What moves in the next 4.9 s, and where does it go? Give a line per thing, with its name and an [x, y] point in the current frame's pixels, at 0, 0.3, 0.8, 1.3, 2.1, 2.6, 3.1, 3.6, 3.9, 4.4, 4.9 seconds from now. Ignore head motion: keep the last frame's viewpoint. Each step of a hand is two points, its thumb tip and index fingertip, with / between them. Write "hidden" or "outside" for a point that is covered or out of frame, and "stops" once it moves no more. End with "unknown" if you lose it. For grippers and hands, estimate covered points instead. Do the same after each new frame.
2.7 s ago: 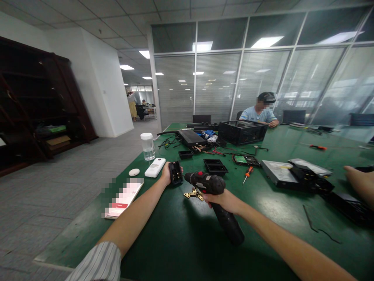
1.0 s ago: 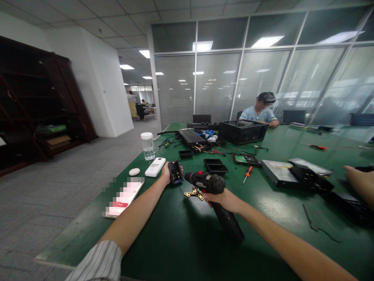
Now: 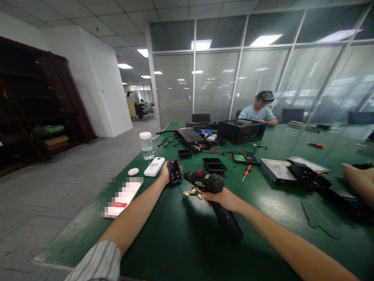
right hand: [201, 196]/[204, 197] [204, 194]/[203, 195] [202, 197]/[200, 193] [203, 198]/[198, 186] [202, 200]/[201, 195] [203, 200]/[197, 179] [202, 200]/[197, 180] [202, 198]/[201, 193] stops

